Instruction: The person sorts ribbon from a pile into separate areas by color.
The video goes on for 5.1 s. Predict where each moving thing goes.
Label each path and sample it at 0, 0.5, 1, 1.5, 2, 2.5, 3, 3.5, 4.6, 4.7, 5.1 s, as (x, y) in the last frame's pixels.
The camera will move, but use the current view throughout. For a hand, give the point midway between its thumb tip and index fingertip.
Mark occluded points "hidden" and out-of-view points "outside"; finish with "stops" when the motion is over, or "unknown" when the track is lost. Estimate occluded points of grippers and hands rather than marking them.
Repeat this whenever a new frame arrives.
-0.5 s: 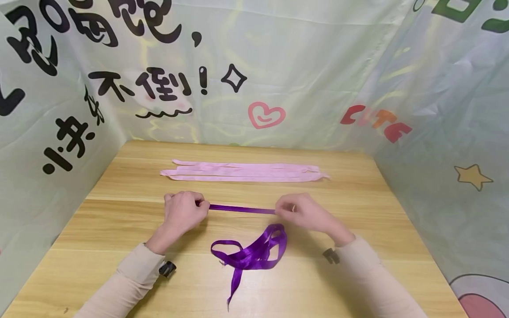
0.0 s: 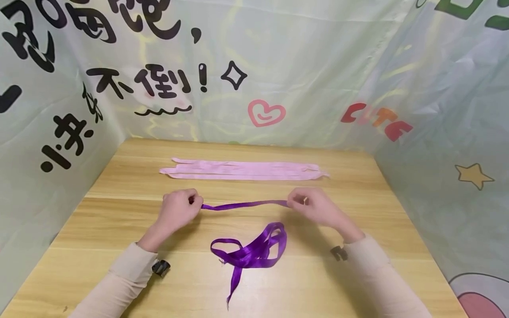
purple satin ribbon: (258, 247) (258, 247) (258, 247) (258, 247) (258, 247) (258, 247) (258, 247) (257, 242) (271, 236) (269, 235) (277, 219)
left hand: (200, 205) (207, 207) (194, 205) (189, 208) (184, 211) (193, 210) (231, 221) (252, 234) (247, 218) (242, 216) (231, 208)
right hand: (292, 206) (300, 201) (301, 204) (302, 207) (303, 208) (305, 197) (280, 216) (271, 236) (269, 219) (272, 216) (275, 202)

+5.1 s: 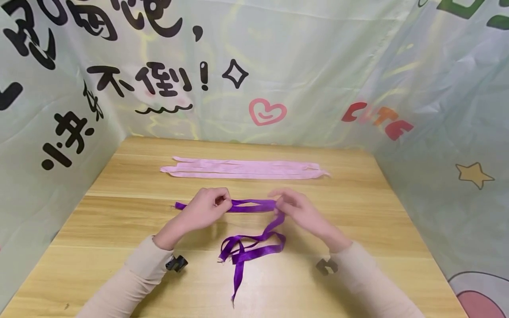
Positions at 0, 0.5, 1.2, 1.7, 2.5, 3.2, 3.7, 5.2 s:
purple satin ribbon: (278, 218) (283, 206) (275, 200) (275, 199) (264, 200) (243, 203) (240, 207) (236, 215)
left hand: (232, 207) (227, 200) (218, 203) (214, 195) (196, 197) (169, 196) (164, 206) (150, 211)
right hand: (277, 201) (275, 201) (283, 202) (284, 200) (299, 202) (308, 211) (323, 212) (326, 221)

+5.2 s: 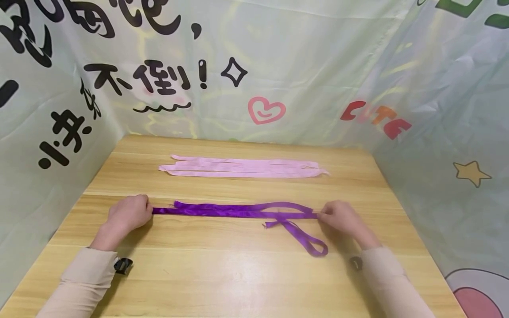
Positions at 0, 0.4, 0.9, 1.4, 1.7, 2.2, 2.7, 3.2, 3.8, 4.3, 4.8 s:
purple satin ribbon: (320, 254) (320, 254) (320, 254) (318, 252) (317, 259) (311, 262) (275, 234) (267, 221) (255, 217) (248, 213) (245, 214)
left hand: (149, 210) (149, 211) (168, 193) (234, 211) (257, 226) (266, 239) (236, 226) (206, 222) (197, 220) (195, 221) (187, 219)
right hand: (325, 220) (326, 213) (313, 205) (289, 228) (284, 233) (275, 238) (276, 234) (283, 226) (289, 220) (288, 213) (291, 216)

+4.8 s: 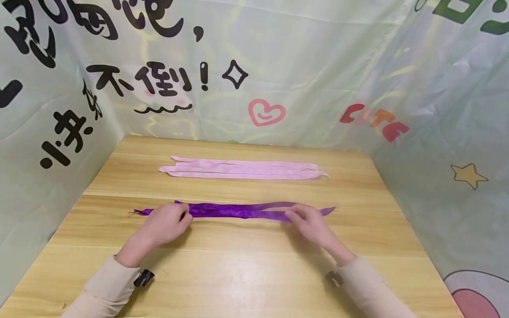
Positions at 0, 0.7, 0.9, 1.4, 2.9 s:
right hand: (291, 217) (290, 216) (293, 218) (303, 227) (315, 211)

